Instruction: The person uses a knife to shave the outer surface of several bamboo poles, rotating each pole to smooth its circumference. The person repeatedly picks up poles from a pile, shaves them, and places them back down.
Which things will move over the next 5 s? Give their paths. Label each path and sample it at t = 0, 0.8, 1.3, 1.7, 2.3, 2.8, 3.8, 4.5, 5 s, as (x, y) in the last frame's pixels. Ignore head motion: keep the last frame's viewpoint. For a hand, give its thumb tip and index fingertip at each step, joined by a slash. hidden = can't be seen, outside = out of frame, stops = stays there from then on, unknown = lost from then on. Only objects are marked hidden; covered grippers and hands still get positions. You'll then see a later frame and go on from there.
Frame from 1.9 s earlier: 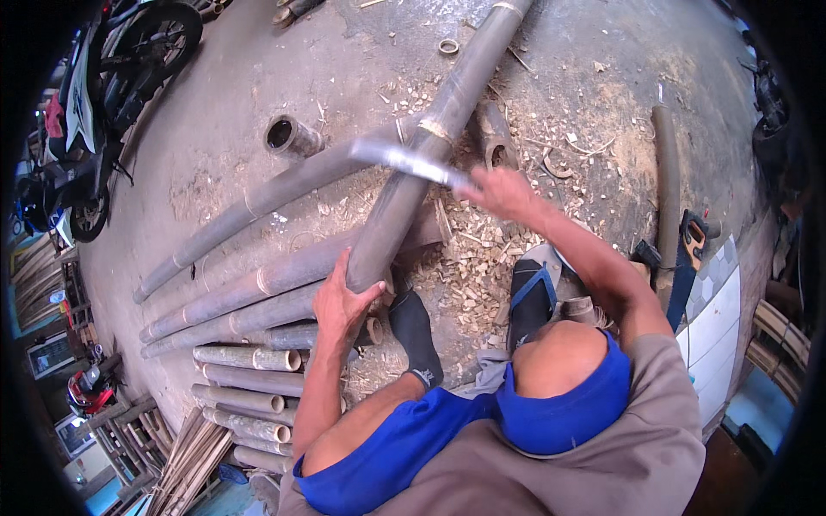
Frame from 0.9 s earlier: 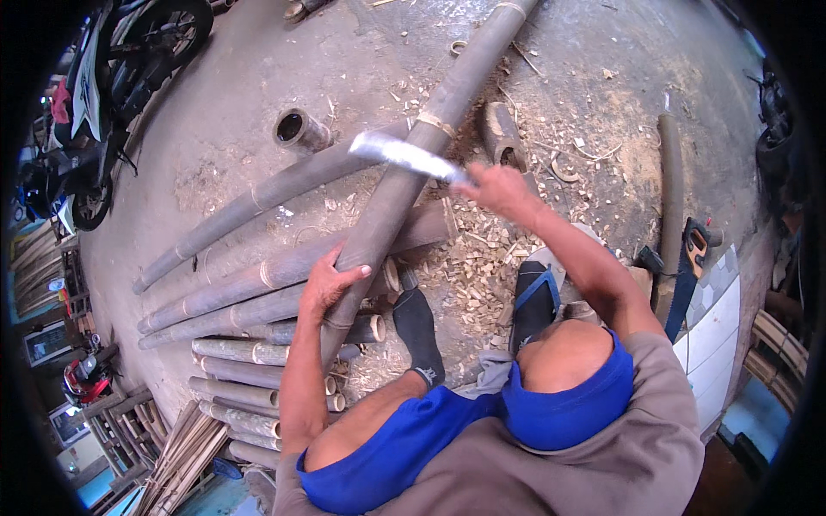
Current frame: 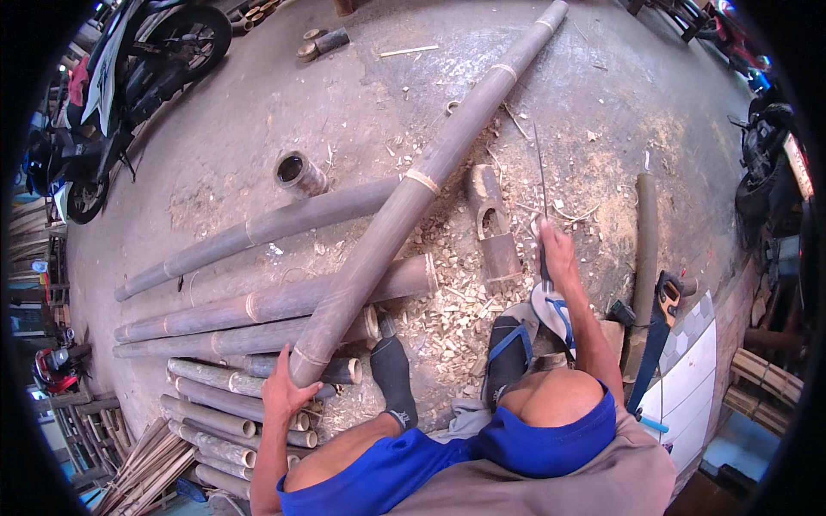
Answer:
long steel knife: (542, 193) (464, 207) (387, 290) (442, 210) (414, 247) (427, 234) (432, 214) (396, 267) (393, 268)
long brown bamboo pole: (432, 168) (452, 149) (452, 164) (461, 163) (454, 165) (456, 162) (459, 161) (450, 159) (451, 158)
left hand: (321, 384)/(288, 345) (386, 312)/(350, 273) (396, 318)/(368, 287) (403, 320)/(373, 290) (400, 318)/(368, 289) (400, 320)/(370, 289) (401, 319)/(368, 285) (403, 319)/(371, 293) (402, 321)/(373, 292)
right hand: (543, 221)/(537, 247) (485, 255)/(504, 260) (429, 297)/(456, 289) (451, 276)/(476, 277) (441, 280)/(465, 281) (444, 276)/(466, 275) (444, 281)/(467, 281) (438, 300)/(461, 290) (433, 297)/(458, 287)

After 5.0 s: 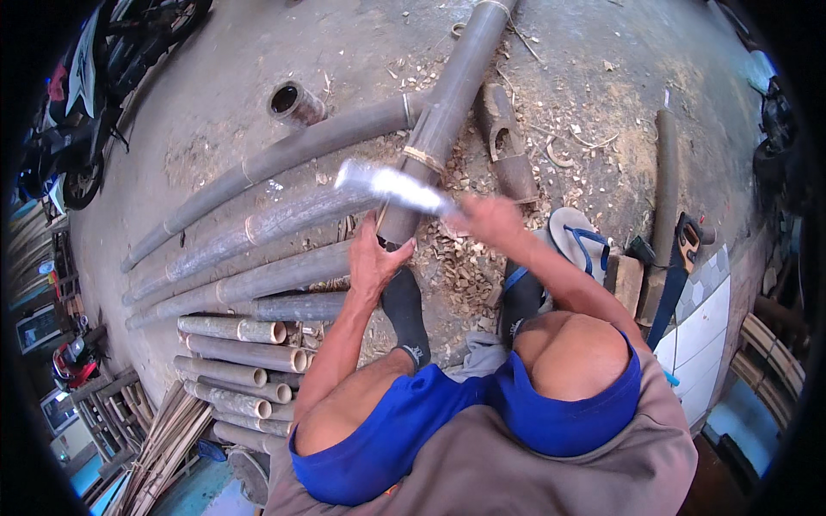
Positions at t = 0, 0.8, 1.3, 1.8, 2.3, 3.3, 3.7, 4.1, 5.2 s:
long steel knife: (403, 190) (411, 169) (410, 205) (413, 201) (420, 189) (431, 173) (485, 125) (554, 133) (548, 131)
long brown bamboo pole: (462, 74) (463, 69) (460, 67) (463, 61) (467, 46) (464, 37) (465, 39) (459, 39) (464, 56)
left hand: (414, 247)/(382, 217) (420, 233)/(386, 207) (416, 235)/(390, 215) (415, 234)/(391, 217) (421, 230)/(388, 210) (417, 227)/(392, 210) (413, 227)/(394, 213) (417, 224)/(399, 210) (421, 233)/(380, 200)
right hand: (446, 219)/(473, 210) (455, 198)/(481, 192) (457, 212)/(482, 200) (460, 199)/(488, 193) (459, 198)/(487, 197) (458, 200)/(482, 189) (508, 167)/(523, 185) (615, 112)/(621, 129) (567, 169)/(580, 166)

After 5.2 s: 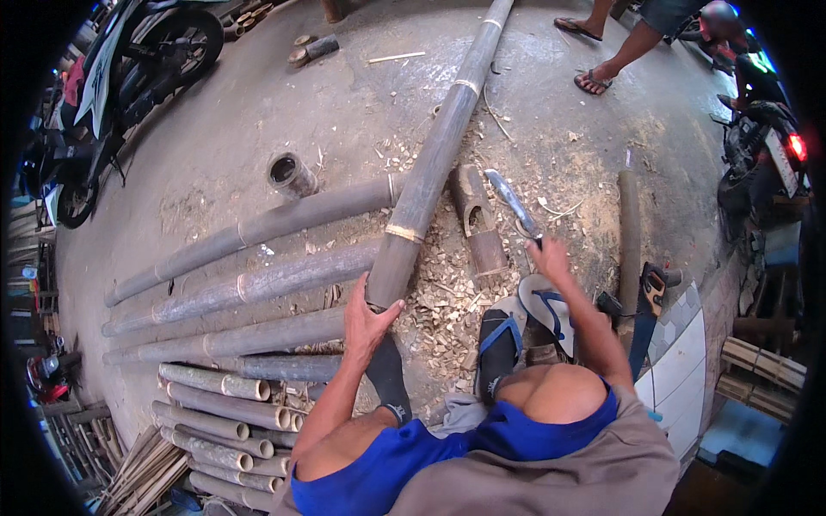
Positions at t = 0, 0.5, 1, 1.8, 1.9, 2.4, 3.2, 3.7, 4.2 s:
long steel knife: (515, 206) (514, 206) (388, 274) (425, 217) (416, 228) (419, 206) (414, 218) (413, 198) (417, 197)
left hand: (400, 304)/(363, 273) (406, 305)/(374, 279) (405, 304)/(375, 281) (410, 304)/(379, 281) (407, 304)/(376, 283) (401, 299)/(371, 276) (399, 303)/(372, 284) (390, 299)/(375, 285) (382, 291)/(378, 283)
right hand: (532, 240)/(545, 235) (525, 242)/(537, 243) (429, 294)/(453, 276) (440, 263)/(467, 258) (438, 259)/(466, 256) (433, 265)/(460, 263) (431, 259)/(456, 258) stops

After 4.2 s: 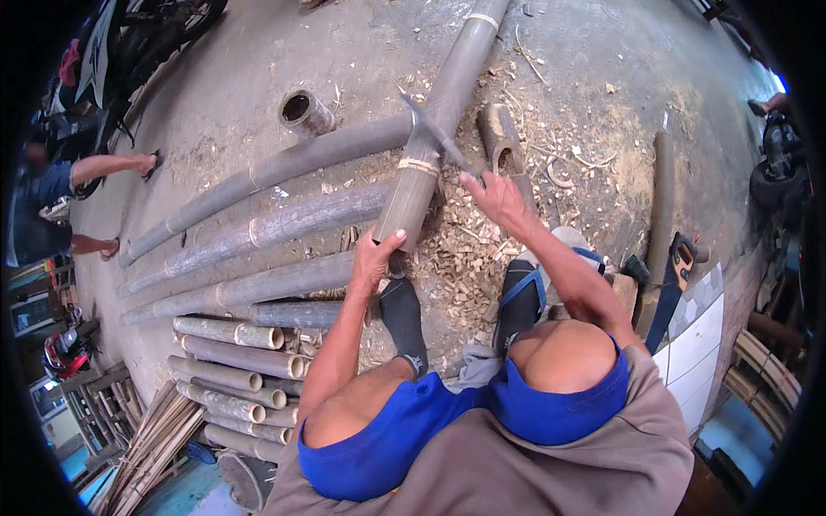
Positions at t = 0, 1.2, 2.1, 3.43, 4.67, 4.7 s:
long steel knife: (440, 135) (572, 193) (554, 188) (543, 175) stops
long brown bamboo pole: (453, 83) (321, 98) (457, 44) (334, 219) (275, 276) (274, 276)
left hand: (401, 236)/(397, 228) (263, 163)/(373, 135) (460, 210)/(469, 179) (240, 399)/(220, 411) (223, 282)/(240, 255) (222, 282)/(239, 256)
right hand: (452, 200)/(478, 202) (570, 212)/(563, 237) (549, 215)/(561, 229) (377, 167)/(367, 170) (538, 216)/(511, 157) (540, 219)/(513, 163)

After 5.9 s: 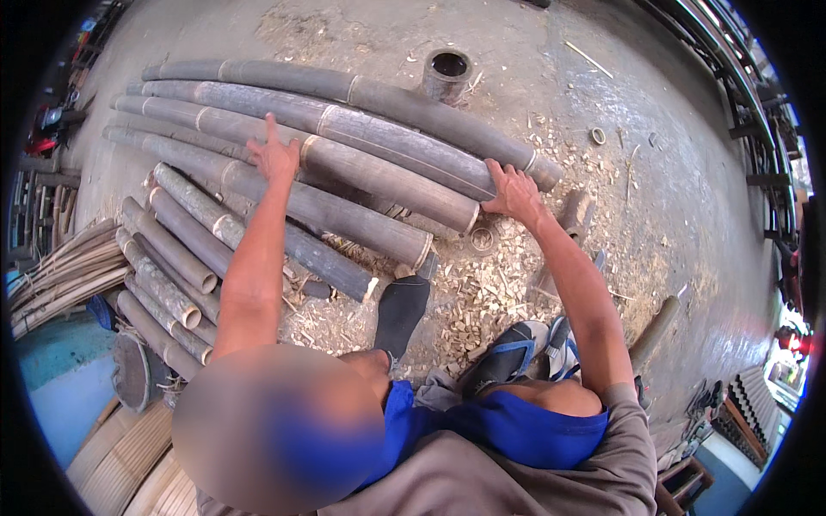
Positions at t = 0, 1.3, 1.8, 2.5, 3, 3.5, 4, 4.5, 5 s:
long steel knife: (598, 264) (598, 264) (598, 264) (631, 295) (573, 225) (585, 243) (594, 257) (576, 248) (601, 279)
long brown bamboo pole: (299, 148) (307, 121) stops
mottled grey bamboo pole: (325, 120) (378, 205) (369, 189) (374, 183) (372, 179) (378, 180) (375, 184) (388, 185) (384, 183)
left hand: (292, 144)/(261, 123) (401, 243)/(427, 193) (416, 238)/(439, 181) (486, 243)/(508, 196) (495, 240)/(510, 197) (498, 249)/(504, 209) (504, 249)/(525, 208) (518, 254)/(520, 212) (515, 248)/(529, 207)
right hand: (486, 206)/(491, 161) (578, 278)/(599, 242) (573, 290)/(605, 284) (596, 320)/(605, 319) (576, 272)/(578, 284) (605, 277)/(599, 288) (588, 291)/(591, 285) (588, 296)/(592, 288) (584, 302)/(590, 296)

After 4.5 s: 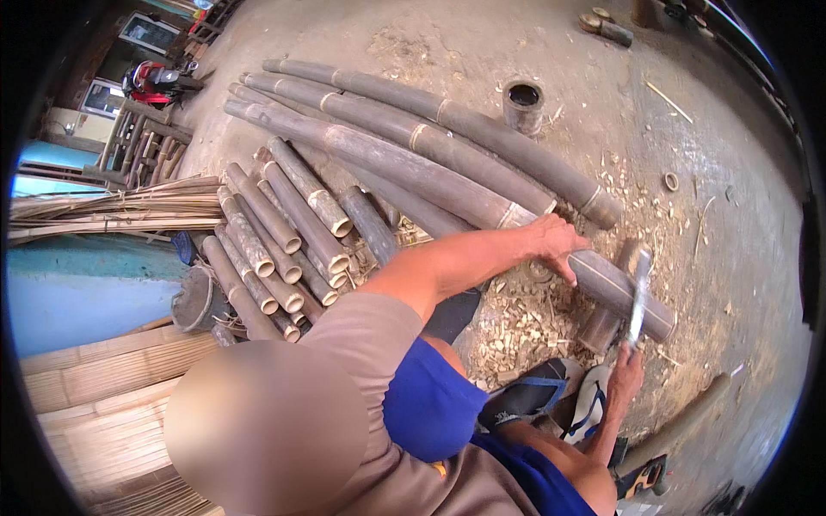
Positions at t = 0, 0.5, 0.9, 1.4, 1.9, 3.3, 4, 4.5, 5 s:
long steel knife: (639, 303) (675, 341) (696, 358) (668, 327) (639, 328) (664, 329) (686, 347) (698, 363) (705, 374)
mottled grey bamboo pole: (478, 204) (495, 205) (509, 209) (473, 198) (478, 196) (490, 205) (500, 206) (508, 207) (510, 207)
left hand: (573, 288)/(587, 249) (572, 282)/(595, 246) (560, 282)/(587, 243) (567, 286)/(571, 242) (577, 285)/(572, 245) (560, 286)/(575, 249) (551, 276)/(584, 246) stops
right hand: (640, 359)/(646, 352) (633, 362)/(641, 358) (636, 358)/(631, 371) (632, 365)/(632, 365) (634, 365)/(633, 373) (632, 368)/(632, 373) (638, 366)/(632, 378) stops

